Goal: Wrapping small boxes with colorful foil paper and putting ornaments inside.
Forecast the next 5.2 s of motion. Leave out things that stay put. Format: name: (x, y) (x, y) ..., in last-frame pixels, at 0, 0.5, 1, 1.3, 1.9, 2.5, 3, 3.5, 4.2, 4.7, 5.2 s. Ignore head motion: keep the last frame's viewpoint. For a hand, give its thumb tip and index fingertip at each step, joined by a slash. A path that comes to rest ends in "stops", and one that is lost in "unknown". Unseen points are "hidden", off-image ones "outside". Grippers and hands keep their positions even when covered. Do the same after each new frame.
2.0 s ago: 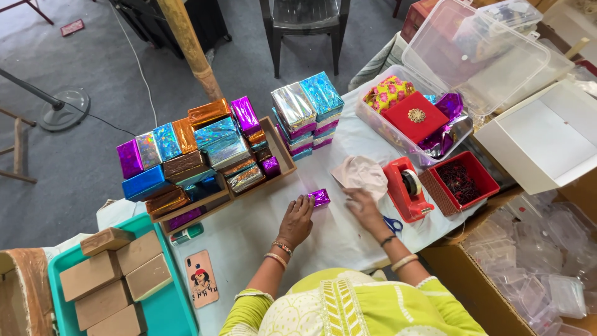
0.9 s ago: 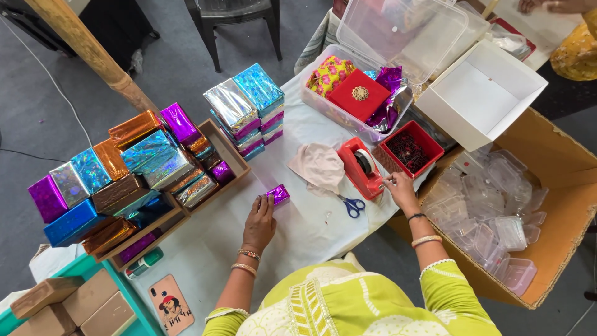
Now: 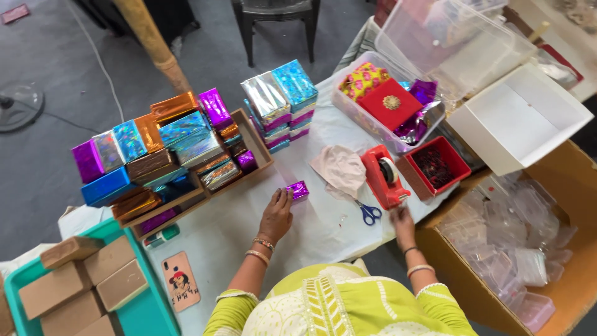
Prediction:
purple foil-wrapped box: (297, 191) (299, 190) (293, 191) (292, 191) (298, 190) (296, 192) (302, 197) (323, 160) (279, 89) (274, 91) (273, 91)
piece of clear tape: (399, 204) (333, 190) (298, 186) hidden hidden hidden hidden hidden hidden hidden hidden
left hand: (288, 211)/(289, 190) (291, 213)/(290, 190) (290, 213)/(289, 192) (290, 213)/(288, 192) (290, 213)/(289, 193) (294, 206)/(286, 185) (299, 220)/(305, 205) (276, 251)/(275, 236) (271, 265)/(270, 259) stops
right hand: (395, 208)/(394, 210) (338, 195)/(341, 193) (296, 185)/(299, 185) (293, 187)/(298, 183) (299, 192)/(303, 183) (319, 190)/(318, 188) (323, 198)/(315, 206) (344, 168)/(338, 176) (295, 92)/(293, 98) (289, 91)/(294, 103) (286, 94)/(292, 89)

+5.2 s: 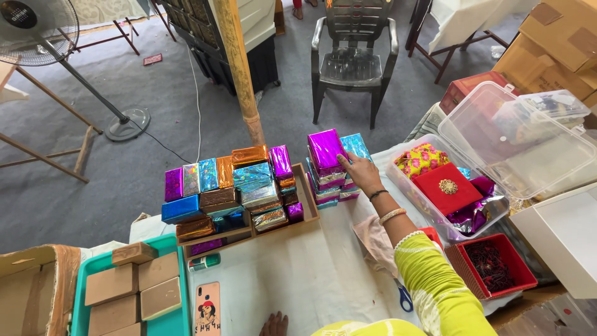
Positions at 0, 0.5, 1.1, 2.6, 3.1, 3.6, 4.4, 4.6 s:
pale pink cloth: (372, 241) (372, 241) (372, 241) (372, 241) (372, 241) (384, 254) (311, 271) (327, 265)
small hinged wooden box: (160, 299) (160, 299) (160, 299) (155, 301) (205, 306) (256, 312) (318, 288) (334, 299)
left hand: (286, 316)/(286, 314) (284, 319)/(284, 311) outside/(278, 314) (158, 298)/(139, 313) unknown
right hand: (338, 156)/(345, 153) (362, 201)/(363, 197) (362, 278)/(361, 260) (357, 308)/(360, 283) (366, 297)/(369, 281) (393, 251)/(394, 241) (322, 271)/(320, 250) (336, 244)/(330, 245)

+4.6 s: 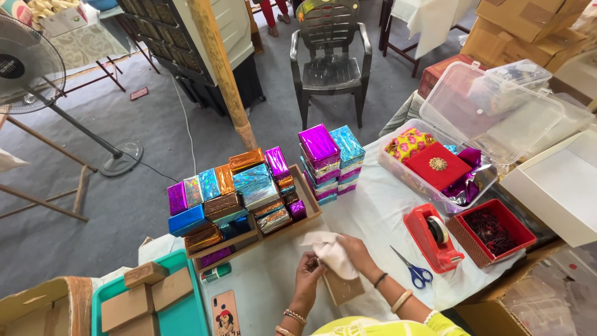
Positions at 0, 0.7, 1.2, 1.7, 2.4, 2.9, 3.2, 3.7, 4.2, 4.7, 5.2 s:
pale pink cloth: (332, 253) (339, 261) (348, 271) (353, 275) (351, 273) (368, 275) (371, 254) (345, 253) (374, 292) (370, 294) (362, 290)
small hinged wooden box: (343, 285) (357, 295) (323, 255) (338, 262) (335, 259) (348, 283) (338, 255) (323, 250) (346, 257) (342, 255) (340, 252)
left hand: (326, 265)/(322, 255) (356, 287)/(338, 254) (325, 262)/(314, 243) (340, 272)/(330, 245) (339, 273)/(324, 240) (338, 292)/(343, 252) (343, 275)/(323, 243) (322, 255)/(320, 240) (321, 257)/(331, 250) (322, 265)/(329, 248) (324, 267)/(318, 249)
right hand: (339, 238)/(334, 240) (344, 252)/(333, 246) (356, 273)/(347, 258) (349, 285)/(348, 255) (347, 278)/(347, 252) (360, 258)/(343, 264) (377, 242)/(365, 239) (349, 254)/(346, 238) (374, 254)/(353, 254) (369, 259)/(353, 256) (364, 257)/(347, 255)

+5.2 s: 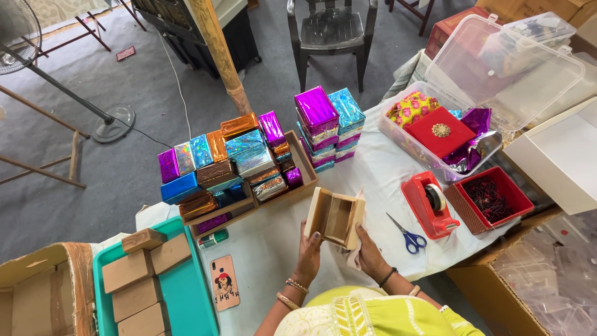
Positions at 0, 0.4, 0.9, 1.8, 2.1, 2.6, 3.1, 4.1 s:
pale pink cloth: (355, 254) (354, 244) (340, 217) (379, 204) (345, 213) (346, 269) (376, 274) (382, 193)
small hinged wooden box: (334, 218) (320, 224) (340, 249) (341, 248) (341, 242) (330, 220) (323, 220) (324, 221)
left hand: (318, 233)/(313, 215) (310, 229)/(307, 221) (327, 234)/(327, 223) (330, 242)/(330, 232) (329, 234)/(328, 223) (319, 222)/(313, 211) (310, 219)/(305, 213) (309, 260)/(301, 242)
right hand: (359, 223)/(342, 221) (355, 226)/(352, 216) (348, 231)/(336, 223) (375, 193)/(369, 199) (361, 214)/(347, 215) (342, 266)/(333, 254) (382, 272)/(376, 272) (397, 210)/(392, 196)

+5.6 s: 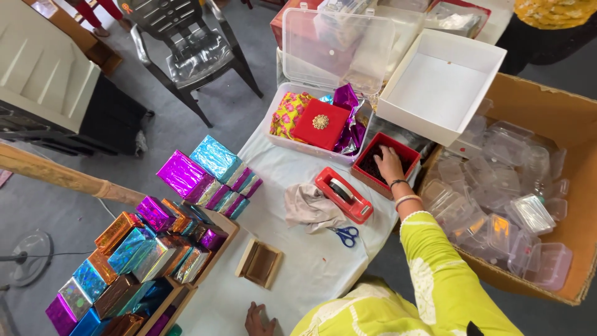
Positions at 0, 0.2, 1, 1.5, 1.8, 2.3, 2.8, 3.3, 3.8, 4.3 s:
dark beaded string ornament: hidden hidden (390, 144) (375, 156) (373, 161) (383, 135) (290, 233) (280, 248) (274, 262) (291, 270)
left hand: (276, 317)/(261, 299) (276, 318)/(261, 300) (274, 316)/(260, 297) (272, 316)/(256, 297) (272, 318)/(256, 298) (270, 311)/(259, 295) (301, 251)/(289, 229) (255, 269)/(257, 263) (272, 271)/(279, 254) (289, 281)/(290, 272)
right hand: (374, 155)/(378, 146) (368, 158)/(374, 152) (389, 126)/(389, 126) (374, 155)/(373, 150) (371, 158)/(377, 156) (383, 122)/(387, 117) (298, 235)/(293, 230) (307, 236)/(303, 231) (289, 279)/(280, 283) (292, 278)/(287, 271)

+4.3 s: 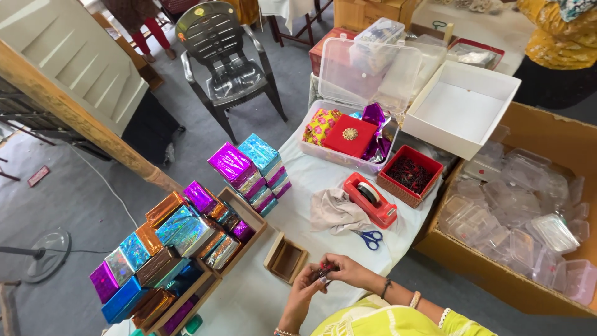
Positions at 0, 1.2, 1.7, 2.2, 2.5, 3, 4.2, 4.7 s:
dark beaded string ornament: (325, 270) hidden hidden hidden hidden hidden (321, 252) (319, 238)
yellow and pink floral pouch: (320, 125) (320, 125) (320, 127) (325, 113) (322, 108) (315, 191) (318, 276) (312, 266)
left hand: (323, 279)/(324, 272) (322, 174)/(322, 170) (318, 145)/(306, 143) (316, 122)/(310, 123) (307, 108)/(303, 111) (302, 191)/(303, 188) (311, 278)/(307, 275) (308, 276)/(306, 260)
right hand: (325, 277)/(320, 270) (371, 249)/(371, 244) unknown

